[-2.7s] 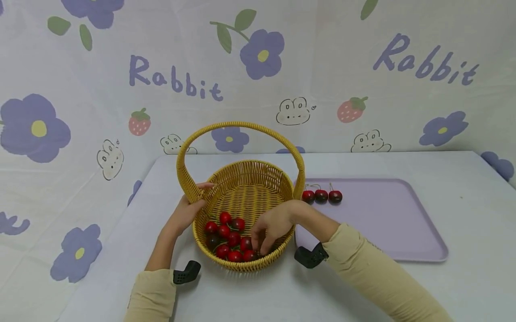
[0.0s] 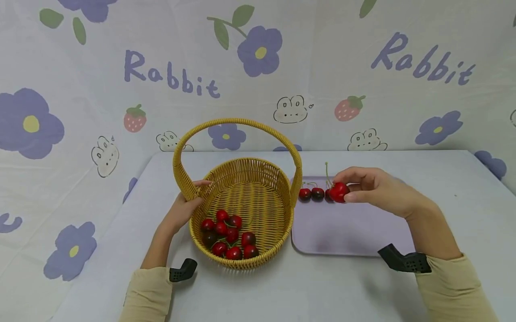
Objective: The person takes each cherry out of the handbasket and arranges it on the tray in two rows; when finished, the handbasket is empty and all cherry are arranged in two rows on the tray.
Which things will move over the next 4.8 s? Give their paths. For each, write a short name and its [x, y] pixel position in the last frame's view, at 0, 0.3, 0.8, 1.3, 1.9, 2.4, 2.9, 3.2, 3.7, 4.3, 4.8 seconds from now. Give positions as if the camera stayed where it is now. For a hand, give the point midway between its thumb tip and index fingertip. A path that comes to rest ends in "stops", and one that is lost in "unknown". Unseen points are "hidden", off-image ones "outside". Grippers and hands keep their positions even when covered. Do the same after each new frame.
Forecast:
right hand: [335, 188] [338, 181] [343, 182] [342, 187] [341, 190] [341, 189] [341, 189] [341, 189] [341, 189] [345, 185] [345, 176]

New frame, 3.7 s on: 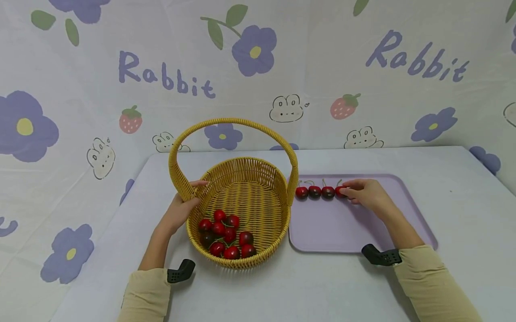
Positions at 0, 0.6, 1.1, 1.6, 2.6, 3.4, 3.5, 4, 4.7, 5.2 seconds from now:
red cherry with stem: [246, 238] [246, 238] [246, 238] [246, 238] [246, 238] hidden hidden hidden [248, 238] [257, 223]
right hand: [338, 187] [341, 183] [342, 174] [331, 176] [279, 210] [250, 234] [249, 239] [247, 245] [249, 231] [258, 216]

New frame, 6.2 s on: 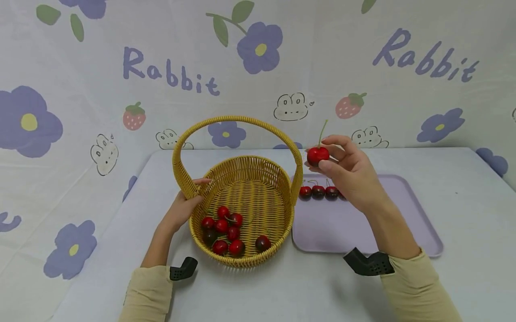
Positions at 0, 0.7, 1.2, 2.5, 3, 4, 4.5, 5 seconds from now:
red cherry with stem: [318, 157] [347, 146] [350, 154] [360, 189] stops
right hand: [319, 155] [345, 145] [347, 152] [353, 184] [354, 187] [354, 187] [355, 186] [360, 177]

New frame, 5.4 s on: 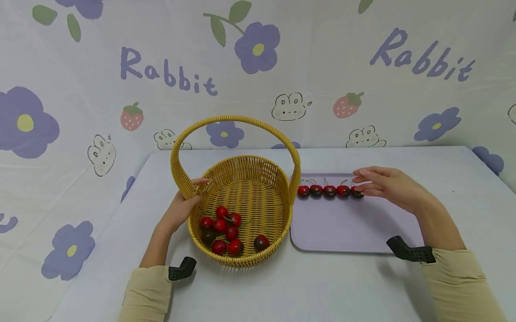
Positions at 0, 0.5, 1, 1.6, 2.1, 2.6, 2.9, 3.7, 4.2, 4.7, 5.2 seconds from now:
dark red cherry with stem: [261, 242] [261, 242] [261, 242] [261, 242] [261, 242] [261, 242] [259, 241] [253, 237] [249, 225] [257, 218] [291, 213]
right hand: [353, 172] [331, 183] [299, 200] [268, 208] [250, 215] [250, 228] [255, 239] [250, 231] [246, 219] [256, 213] [289, 207]

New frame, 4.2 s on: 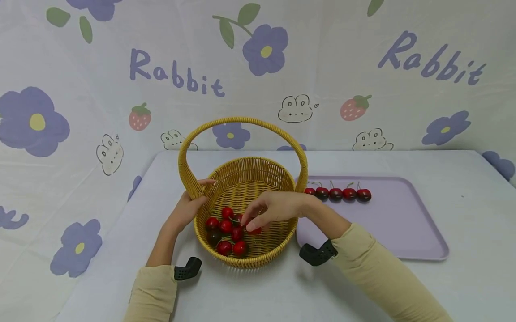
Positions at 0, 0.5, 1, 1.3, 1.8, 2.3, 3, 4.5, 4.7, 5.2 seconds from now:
dark red cherry with stem: [255, 226] [262, 220] [298, 215] [322, 202] [345, 192] [369, 173] [380, 185] [378, 195] stops
right hand: [252, 221] [262, 214] [296, 209] [318, 197] [339, 186] [363, 169] [374, 179] [371, 187] stops

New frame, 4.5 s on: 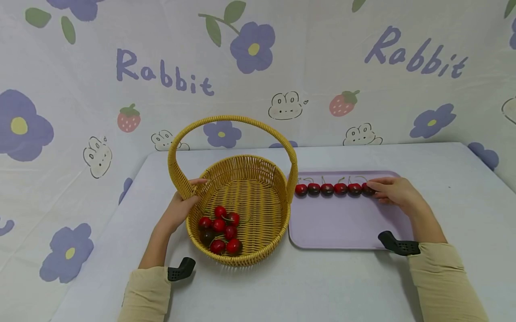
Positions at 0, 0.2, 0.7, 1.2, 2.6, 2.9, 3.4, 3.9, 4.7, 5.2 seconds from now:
right hand: [362, 181] [362, 182] [361, 182] [363, 180] [367, 157] [350, 163] [316, 184] [280, 206] [240, 221] [238, 228]

